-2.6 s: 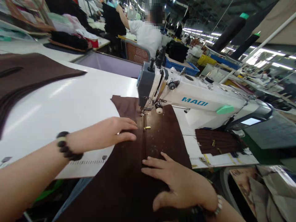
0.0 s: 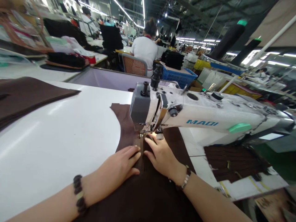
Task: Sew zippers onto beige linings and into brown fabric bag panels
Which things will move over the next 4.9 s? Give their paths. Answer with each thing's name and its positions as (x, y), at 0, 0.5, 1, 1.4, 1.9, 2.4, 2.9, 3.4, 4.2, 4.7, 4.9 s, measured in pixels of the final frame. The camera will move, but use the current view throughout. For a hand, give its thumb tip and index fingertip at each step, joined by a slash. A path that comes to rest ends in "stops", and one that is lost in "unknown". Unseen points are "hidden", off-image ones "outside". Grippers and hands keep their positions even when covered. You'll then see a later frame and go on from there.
brown fabric panel with zipper: (144, 168) (146, 171) (145, 168) (145, 158) (145, 153) (145, 153) (146, 150) (145, 145) (144, 138) stops
left hand: (137, 168)/(141, 153) (139, 191)/(144, 170) (139, 193)/(144, 172) (139, 180)/(145, 163) (141, 172)/(144, 158) (143, 174)/(144, 158) (142, 173)/(144, 158) (142, 164)/(144, 149) (141, 152)/(142, 142) (142, 150)/(144, 140) (143, 150)/(145, 139)
right hand: (146, 151)/(144, 139) (149, 161)/(144, 146) (149, 160)/(145, 145) (148, 152)/(145, 138) (148, 149)/(145, 137) (151, 156)/(145, 144) (151, 155)/(145, 143) (149, 147)/(145, 136) (149, 139)/(147, 141) (151, 137)/(148, 141) (148, 139)/(147, 141)

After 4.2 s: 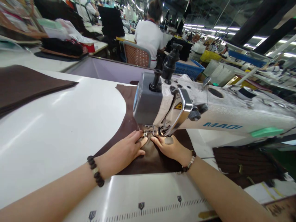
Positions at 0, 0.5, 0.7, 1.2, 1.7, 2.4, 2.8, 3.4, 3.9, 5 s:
brown fabric panel with zipper: (148, 137) (148, 136) (149, 136) (156, 157) (169, 164) (169, 163) (171, 162) (172, 162) (171, 161) (171, 159)
left hand: (145, 153)/(145, 142) (146, 151)/(147, 139) (146, 151)/(149, 139) (141, 145)/(141, 142) (142, 162)/(141, 141) (146, 170)/(143, 142) (149, 167)/(143, 142) (148, 167)/(142, 140) (148, 164)/(141, 138) (147, 162)/(142, 136)
right hand: (153, 139)/(151, 141) (156, 137)/(152, 140) (153, 138)/(150, 141) (144, 179)/(146, 156) (159, 161)/(161, 147) (150, 150)/(148, 136) (150, 151)/(149, 137) (150, 149)/(149, 136) (149, 147)/(148, 134) (150, 146)/(147, 134)

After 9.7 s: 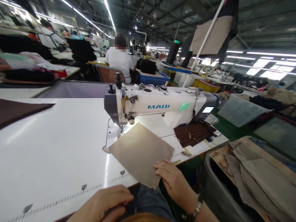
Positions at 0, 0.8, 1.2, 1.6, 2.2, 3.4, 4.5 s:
beige lining piece: (140, 154) (146, 145) (140, 174) (149, 144) (144, 142) (144, 154) (137, 151)
left hand: (121, 199)/(132, 194) (131, 159)/(131, 165) (124, 148)/(127, 154) (137, 173)/(139, 160) (124, 157)/(123, 162) (126, 146)/(127, 141) (128, 179)/(134, 182)
right hand: (165, 174)/(154, 176) (159, 169)/(156, 169) (160, 160)/(150, 157) (152, 168)/(157, 154) (158, 155)/(159, 163) (131, 155)/(125, 145) (126, 144)/(120, 137)

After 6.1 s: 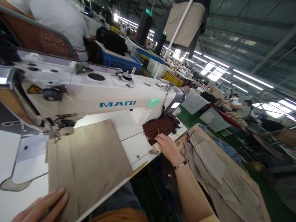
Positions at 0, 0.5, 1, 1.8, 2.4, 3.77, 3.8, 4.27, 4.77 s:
beige lining piece: hidden (92, 166) (92, 163) (90, 169) (89, 192) (97, 165) (97, 165) (95, 163) (95, 173)
brown zipper with gold pull: (160, 136) (157, 133) (54, 176) (61, 182) (56, 214) (66, 184) (66, 184) (66, 180) (66, 185)
right hand: (159, 142)/(154, 140) (156, 131)/(153, 129) (69, 197)/(52, 206) (63, 165)/(56, 152) (60, 190)/(49, 173) (62, 175)/(53, 158) (62, 175)/(53, 158) (62, 169)/(53, 153) (63, 169)/(58, 153)

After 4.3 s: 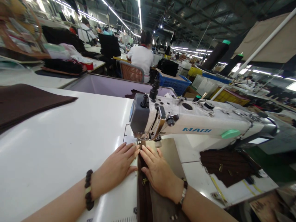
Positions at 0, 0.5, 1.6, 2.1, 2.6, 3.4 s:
beige lining piece: (163, 176) (164, 187) (165, 183) (165, 161) (161, 154) (162, 155)
brown zipper with gold pull: (144, 179) (145, 185) (145, 184) (144, 171) (144, 164) (143, 165)
brown fabric panel with slot: (22, 101) (22, 101) (22, 101) (22, 101) outside hidden
left hand: (137, 167)/(141, 152) outside/(146, 213) unknown

